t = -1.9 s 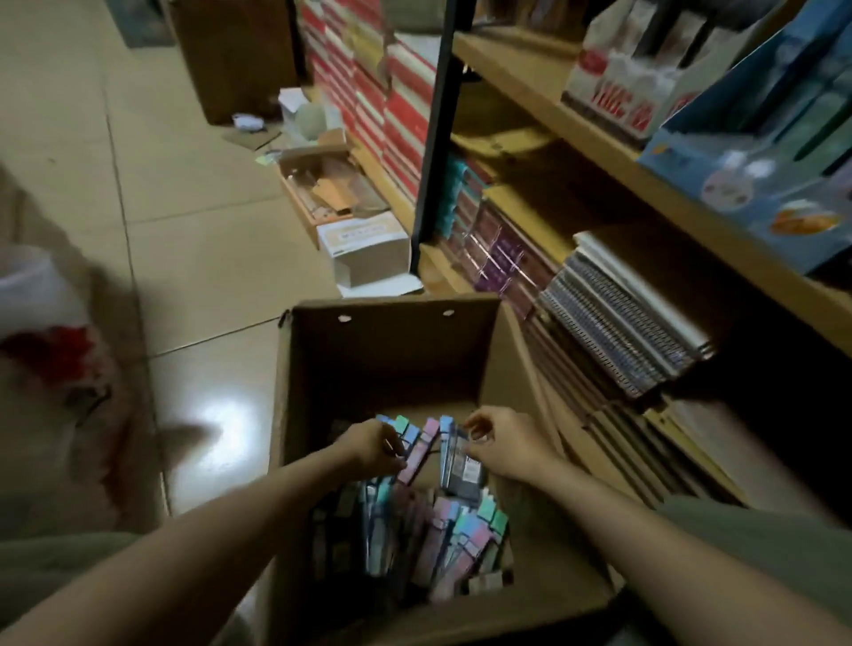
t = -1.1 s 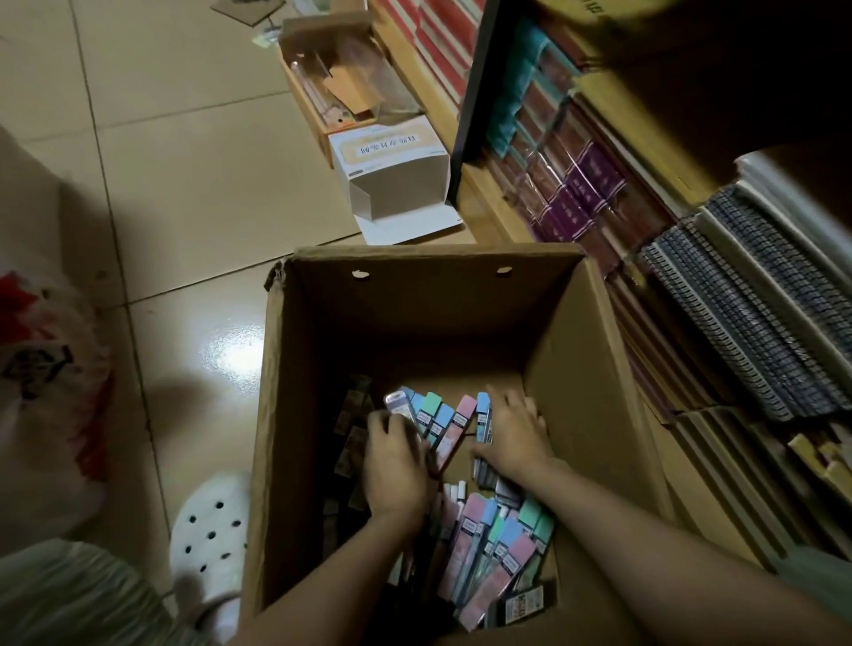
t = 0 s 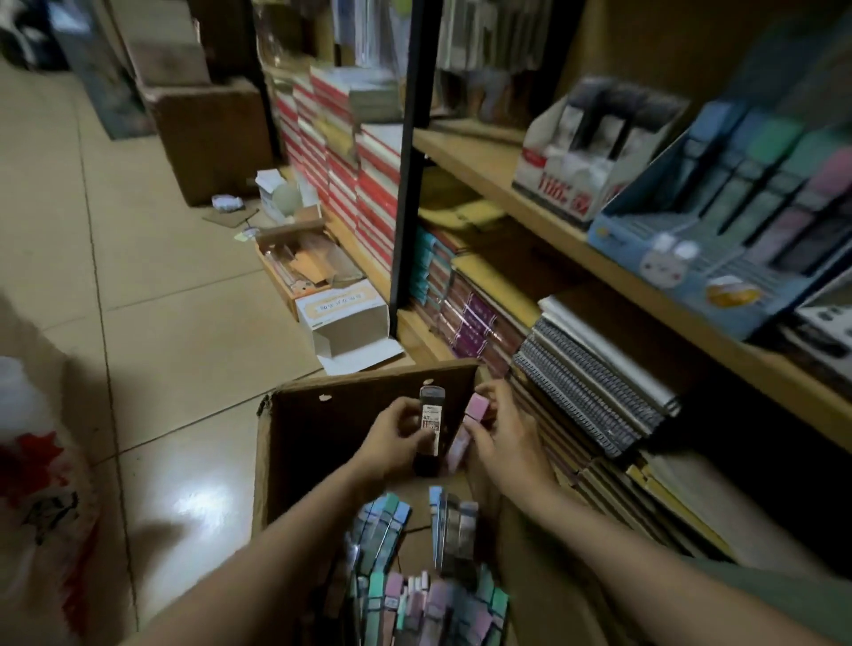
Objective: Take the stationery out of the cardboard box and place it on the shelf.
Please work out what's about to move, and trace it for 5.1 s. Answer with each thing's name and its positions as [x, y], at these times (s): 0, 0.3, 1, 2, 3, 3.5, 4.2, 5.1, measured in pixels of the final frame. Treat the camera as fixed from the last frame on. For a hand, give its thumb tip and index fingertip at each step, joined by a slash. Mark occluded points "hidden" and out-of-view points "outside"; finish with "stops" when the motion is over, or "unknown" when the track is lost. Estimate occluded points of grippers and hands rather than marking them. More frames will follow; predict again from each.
pink lead refill case: [466, 432] [542, 310] outside [842, 207] outside stops
black lead refill case: [429, 429] [475, 331] [609, 233] [636, 230] [611, 62] [565, 124] [572, 113] [572, 113]
left hand: [430, 431]/[431, 409] [479, 327]/[499, 264] [607, 232]/[628, 153] [636, 227]/[644, 189] [579, 187]/[574, 123] [579, 198]/[584, 133] [537, 283]/[539, 276] [424, 602]/[407, 592]
right hand: [467, 419]/[473, 388] [542, 294]/[559, 258] outside [838, 207]/outside [627, 21]/outside [566, 98]/[571, 77] [609, 228]/[588, 219] [453, 571]/[462, 539]

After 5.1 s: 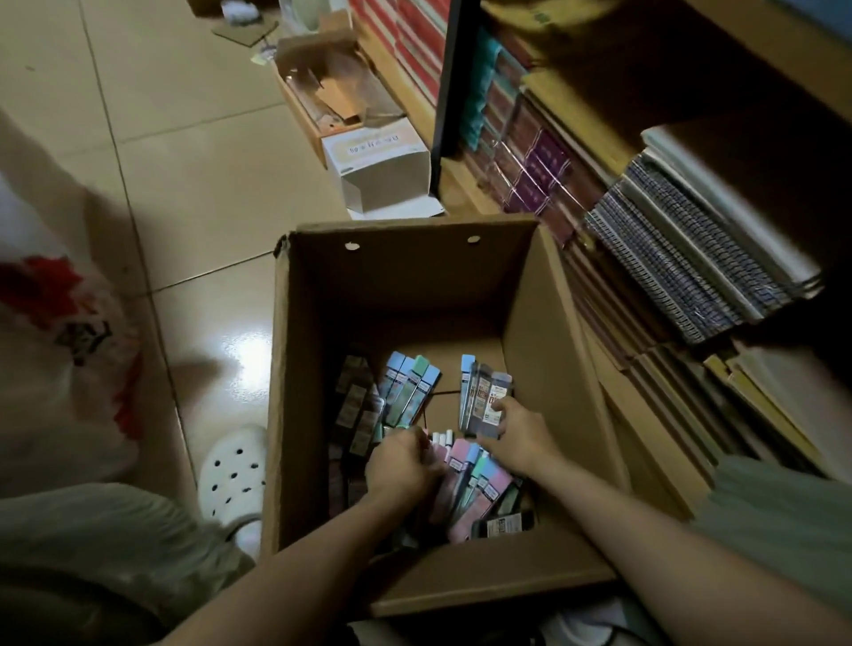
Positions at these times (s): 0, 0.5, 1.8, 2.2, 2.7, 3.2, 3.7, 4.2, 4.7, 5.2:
pink lead refill case: hidden [426, 423] [653, 33] outside outside outside outside hidden outside outside
black lead refill case: [494, 404] [479, 398] [792, 70] outside outside outside outside stops
left hand: [447, 458]/[430, 447] [431, 413]/[422, 410] [695, 2]/outside outside outside outside outside outside outside outside
right hand: [479, 435]/[490, 408] [463, 420]/[486, 356] [788, 37]/outside unknown

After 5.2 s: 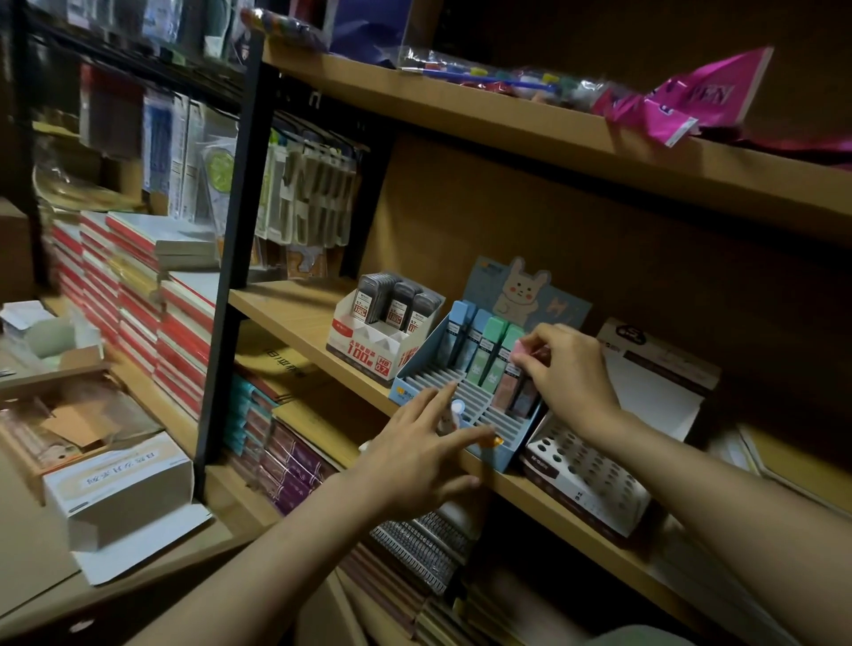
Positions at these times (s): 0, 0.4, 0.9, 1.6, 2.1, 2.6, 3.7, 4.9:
bunch of dark lead refill cases: hidden hidden hidden hidden outside outside outside [320, 511]
blue lead refill case: outside outside outside outside outside outside outside [372, 495]
left hand: [479, 477]/[499, 419] [445, 464]/[462, 420] outside outside outside outside outside [322, 512]/[335, 473]
right hand: [516, 351]/[521, 349] [516, 370]/[514, 365] outside outside outside outside outside [366, 485]/[379, 436]

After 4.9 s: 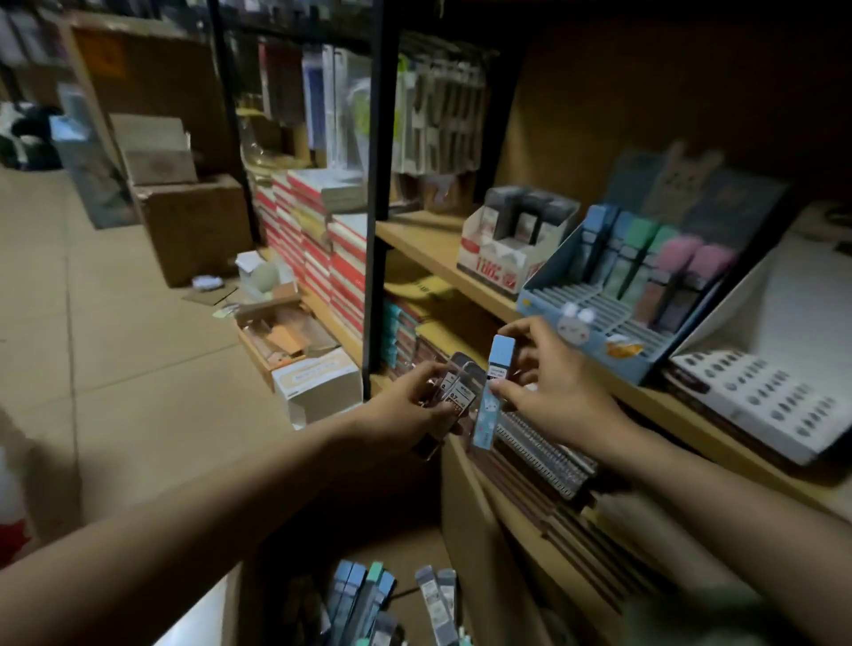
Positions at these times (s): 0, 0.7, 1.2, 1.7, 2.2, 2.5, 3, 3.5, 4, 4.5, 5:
bunch of dark lead refill cases: [449, 402] [516, 281] [494, 271] [489, 272] [489, 256] [506, 241] [527, 205] [516, 227] stops
blue lead refill case: [493, 390] [641, 214] [604, 238] [596, 253] hidden hidden hidden hidden hidden [603, 245] [603, 245]
left hand: [451, 402]/[461, 372] [514, 276]/[528, 256] [491, 261]/[500, 242] [488, 260]/[496, 241] [485, 250]/[495, 221] [495, 241]/[506, 230] [512, 272]/[507, 229] [509, 277]/[508, 234] [516, 286]/[510, 236] [428, 431]/[430, 423] outside/[372, 636]
right hand: [487, 382]/[498, 338] [640, 197]/[675, 161] [607, 223]/[626, 201] [599, 236]/[611, 214] [496, 208]/[497, 191] [508, 212]/[506, 200] [534, 175]/[539, 169] [516, 203]/[525, 192] [528, 212]/[531, 177] [451, 424]/[445, 417] [435, 612]/[433, 586]

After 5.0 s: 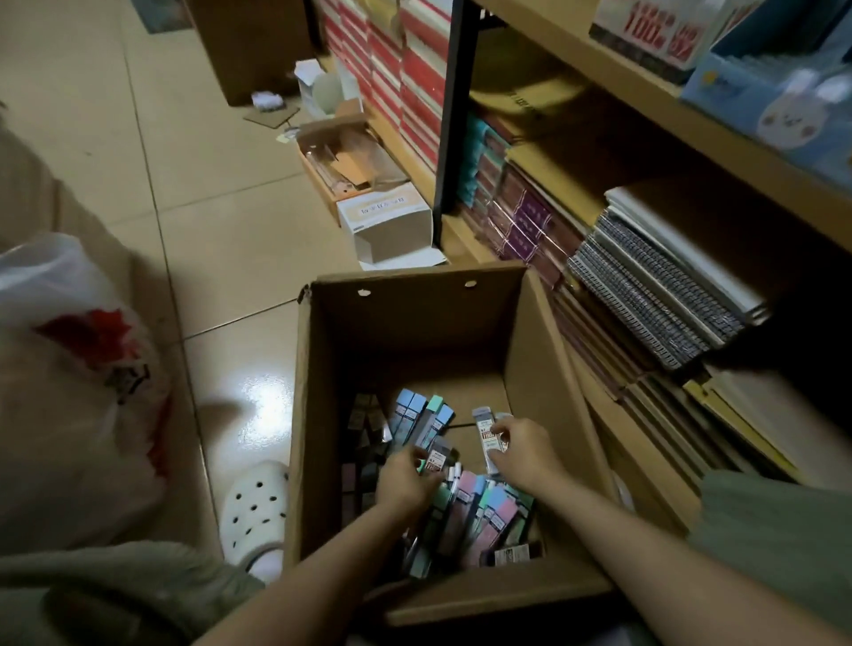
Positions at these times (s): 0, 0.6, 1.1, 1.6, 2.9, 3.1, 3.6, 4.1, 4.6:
bunch of grey-capped lead refill cases: [434, 461] [432, 447] [414, 428] [396, 423] [601, 166] [730, 54] outside outside outside
blue lead refill case: [435, 428] [435, 428] [435, 428] [435, 428] [711, 157] outside outside outside outside
left hand: [442, 472]/[428, 455] [437, 458]/[425, 441] [420, 427]/[413, 420] [403, 421]/[396, 416] [595, 173]/[599, 164] [720, 75]/[745, 42] outside outside outside
right hand: [490, 448]/[491, 427] [484, 462]/[497, 418] [455, 446]/[468, 421] [447, 431]/[459, 406] [709, 137]/[777, 59] outside outside outside outside

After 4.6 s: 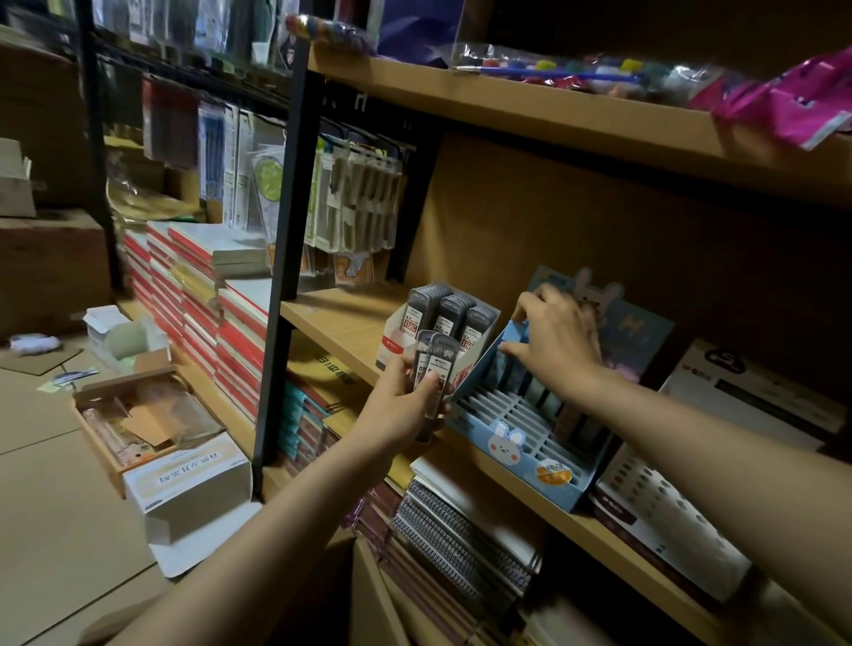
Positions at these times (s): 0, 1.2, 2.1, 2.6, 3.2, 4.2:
bunch of grey-capped lead refill cases: [433, 376] [454, 311] [438, 330] [447, 350] hidden hidden
left hand: [435, 369]/[439, 359] [442, 389]/[437, 337] [443, 394]/[438, 337] [388, 498]/[391, 487] outside outside
right hand: [498, 344]/[517, 323] [462, 286]/[470, 276] [434, 311]/[447, 294] [437, 478]/[430, 472] outside outside

